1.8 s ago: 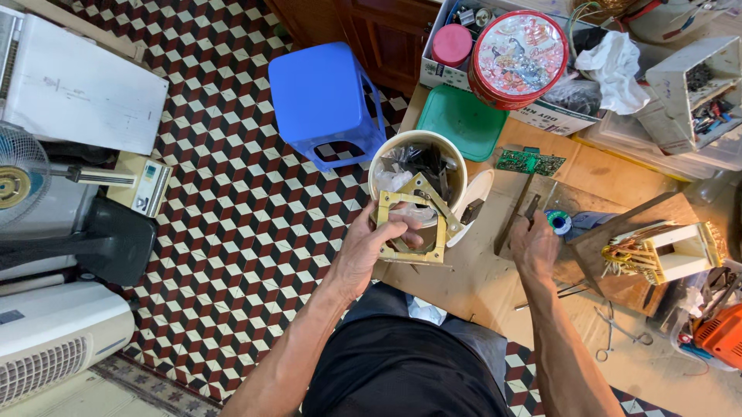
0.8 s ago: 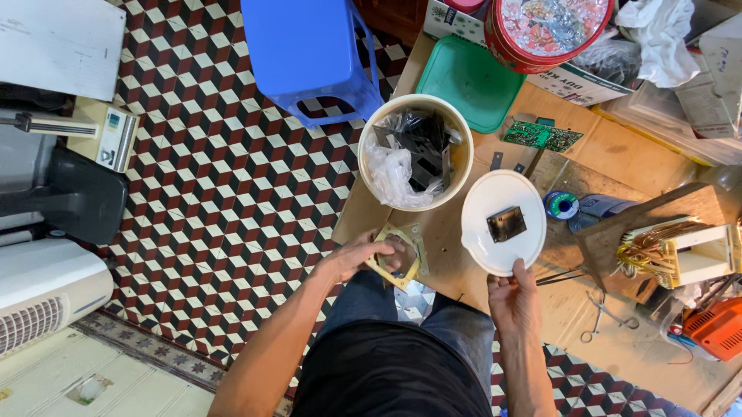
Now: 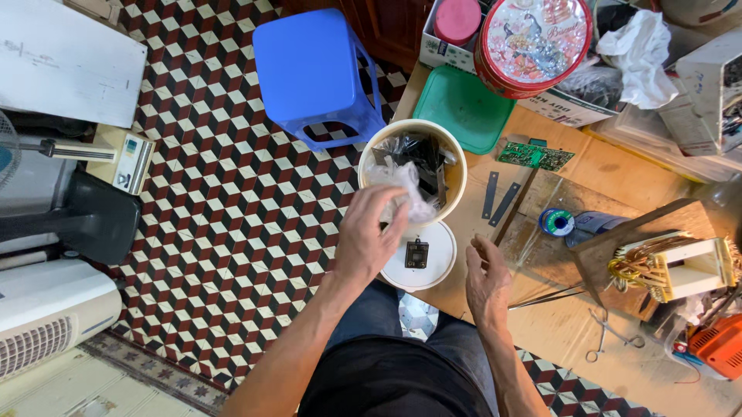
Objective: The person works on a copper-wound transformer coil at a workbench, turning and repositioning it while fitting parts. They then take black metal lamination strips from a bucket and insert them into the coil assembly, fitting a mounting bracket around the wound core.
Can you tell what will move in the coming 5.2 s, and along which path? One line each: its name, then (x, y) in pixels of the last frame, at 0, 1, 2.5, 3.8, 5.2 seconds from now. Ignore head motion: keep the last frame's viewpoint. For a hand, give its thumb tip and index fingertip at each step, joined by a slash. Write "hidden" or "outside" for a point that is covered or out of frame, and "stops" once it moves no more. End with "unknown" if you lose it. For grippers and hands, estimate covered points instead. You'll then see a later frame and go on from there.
long metal file: (515, 207) (511, 211) hidden (523, 311) (523, 311)
clear plastic bag: (397, 188) (389, 221) (375, 204) stops
thin set of black E-shaped laminations: hidden (416, 191) (535, 206) (549, 310) (508, 292)
left hand: (404, 212)/(397, 194) (390, 173)/(390, 168) (517, 219)/(517, 221) (494, 271)/(504, 257) (445, 191)/(418, 174)
right hand: (469, 251)/(477, 238) (516, 202)/(523, 198) (523, 327)/(517, 313) (605, 333)/(589, 319) (533, 292)/(525, 281)

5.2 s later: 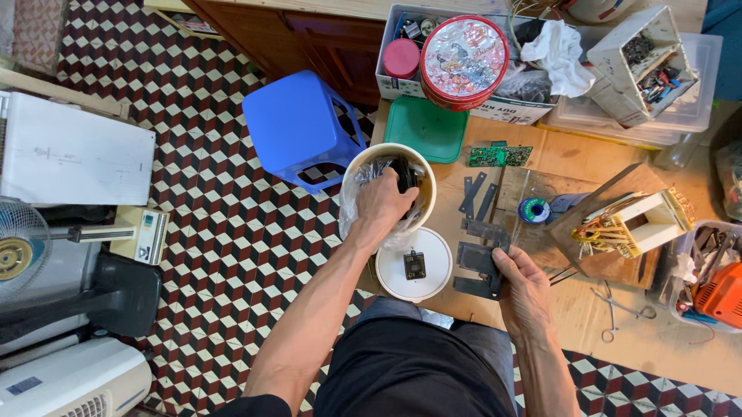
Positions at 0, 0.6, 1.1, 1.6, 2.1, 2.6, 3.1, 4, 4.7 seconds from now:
thin set of black E-shaped laminations: (481, 259) (502, 264) (505, 263) (501, 260) (494, 290) (721, 381) outside outside outside
thick stack of black laminations: (403, 176) (406, 175) (406, 175) (404, 179) (365, 186) (563, 291) (716, 324) (661, 273) (661, 273)
left hand: (416, 190)/(393, 182) (423, 183)/(408, 188) (427, 183)/(416, 193) (411, 185)/(401, 198) (347, 196)/(350, 187) (561, 302)/(563, 307) outside/(725, 332) outside/(733, 332) outside
right hand: (500, 254)/(493, 247) (522, 258)/(514, 253) (524, 256)/(515, 252) (523, 253)/(512, 248) (512, 279)/(502, 276) (736, 384)/(730, 369) outside outside outside

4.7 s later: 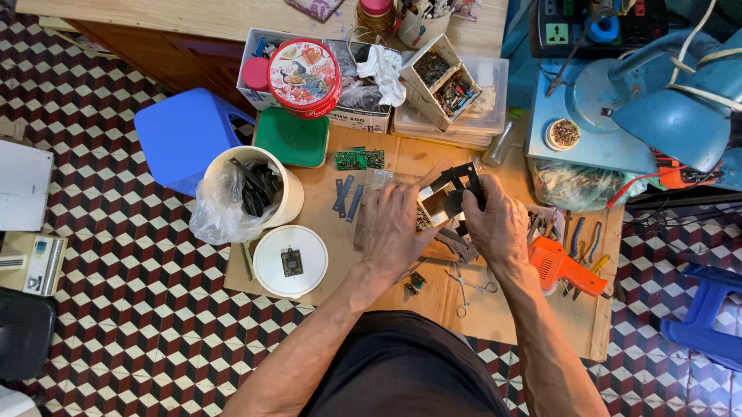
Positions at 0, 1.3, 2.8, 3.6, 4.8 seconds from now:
thin set of black E-shaped laminations: (454, 197) (440, 202) (436, 199) (433, 202) (513, 224)
copper-wound transformer coil: (434, 206) (424, 212) (434, 210) (429, 216) (449, 200)
brown wooden block: hidden (417, 237) (422, 233) (418, 237) (431, 223)
left hand: (437, 228)/(418, 185) (388, 213)/(373, 186) (382, 207)/(371, 182) (401, 196)/(404, 217) (447, 188)/(426, 164)
right hand: (467, 192)/(476, 190) (447, 205)/(454, 197) (444, 206)/(449, 200) (443, 204)/(451, 201) (530, 220)/(522, 221)

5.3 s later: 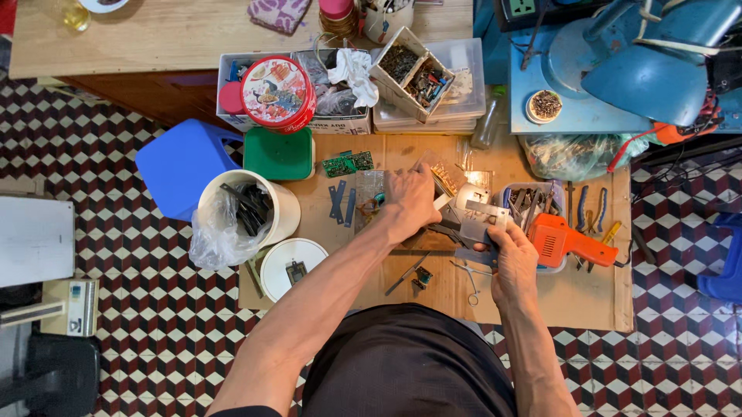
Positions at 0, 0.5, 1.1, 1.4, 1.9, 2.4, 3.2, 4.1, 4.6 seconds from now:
thin set of black E-shaped laminations: (481, 224) (484, 218) (482, 221) (466, 208) (446, 202) (451, 205) (467, 192) (467, 211) (445, 215)
copper-wound transformer coil: (436, 189) (389, 144) (407, 190) (415, 193) (416, 197) (420, 200) (431, 190) (412, 210) (424, 191)
left hand: (438, 220)/(418, 169) (397, 153)/(382, 128) (407, 211)/(405, 166) (410, 217)/(413, 172) (421, 223)/(417, 175) (417, 231)/(412, 175) (422, 218)/(411, 169) (393, 186)/(424, 206) (400, 175)/(426, 209)
right hand: (493, 228)/(488, 220) (500, 216)/(495, 206) (501, 225)/(497, 220) (479, 206)/(476, 200) (457, 199)/(455, 194) (463, 202)/(460, 199) (475, 193)/(473, 187) (478, 205)/(469, 187) (446, 206)/(444, 205)

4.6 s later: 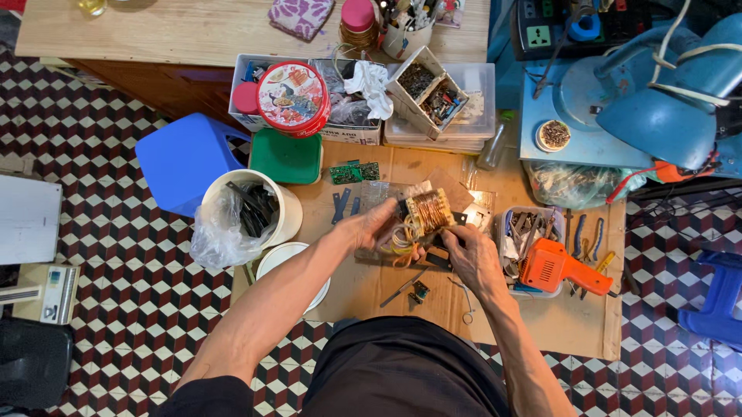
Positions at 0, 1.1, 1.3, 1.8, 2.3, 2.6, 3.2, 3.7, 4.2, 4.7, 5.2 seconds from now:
thin set of black E-shaped laminations: (446, 240) (446, 226) (447, 225) (449, 219) (483, 230) (456, 225) (448, 215) (449, 222) (450, 219) hidden hidden
thick stack of black laminations: (470, 222) (470, 222) (470, 222) (470, 222) (470, 222) (470, 222) (470, 222) (470, 222) (470, 222) (470, 222) (460, 239)
copper-wound transformer coil: (427, 213) (420, 223) (420, 221) (421, 218) (412, 215) (406, 215) (398, 214) (415, 214) stops
left hand: (405, 195)/(427, 231) (400, 244)/(397, 194) (394, 234)/(391, 201) (400, 221)/(400, 210) (392, 217)/(389, 205) (384, 220)/(385, 209) (376, 223)/(374, 216) (388, 219)/(390, 208) (391, 222)/(392, 213) (407, 247)/(407, 230) (408, 242)/(403, 226)
right hand: (448, 231)/(446, 229) (430, 225)/(439, 222) (434, 229)/(440, 220) (434, 225)/(443, 217) (487, 228)/(486, 210) (469, 225)/(478, 194) (455, 226)/(460, 208) (452, 232)/(451, 219) (450, 228)/(450, 221) (449, 233)/(444, 219) (455, 236)/(480, 211)

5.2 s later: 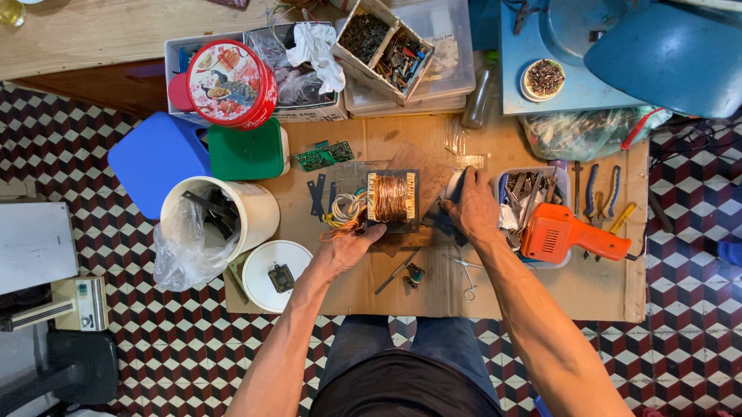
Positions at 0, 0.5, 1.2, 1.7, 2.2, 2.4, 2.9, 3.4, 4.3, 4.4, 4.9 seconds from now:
thick stack of black laminations: (452, 208) (449, 207) (451, 227) (451, 227) (451, 227) (451, 227) (451, 227) (451, 227) (451, 227) (451, 227) hidden
copper-wound transformer coil: (392, 197) (394, 192) (406, 190) (406, 190) (406, 190) (406, 190) (398, 193) (399, 195) (396, 193) (397, 193) (391, 200)
black E-shaped lamination: hidden hidden hidden (353, 280) (346, 196) (357, 190) (361, 198) (367, 203) hidden hidden hidden
black E-shaped lamination: hidden hidden hidden hidden (459, 204) (482, 180) (436, 203) (435, 207) hidden hidden hidden
left hand: (382, 229)/(377, 210) (382, 231)/(372, 220) (447, 276)/(447, 269) (346, 284)/(355, 283) (335, 204)/(340, 198) (347, 202)/(348, 194) (358, 208)/(356, 200) (368, 202)/(370, 201) (380, 223)/(380, 208) (382, 232)/(380, 215) (340, 192)/(365, 169)
right hand: (445, 207)/(470, 174) (451, 196)/(471, 167) (461, 280)/(461, 272) (457, 198)/(473, 174) (463, 189)/(473, 182) (489, 184)/(494, 176) (451, 202)/(439, 187) (449, 204)/(437, 186) (419, 211)/(418, 175) (423, 208)/(422, 177) (405, 197)/(420, 165)

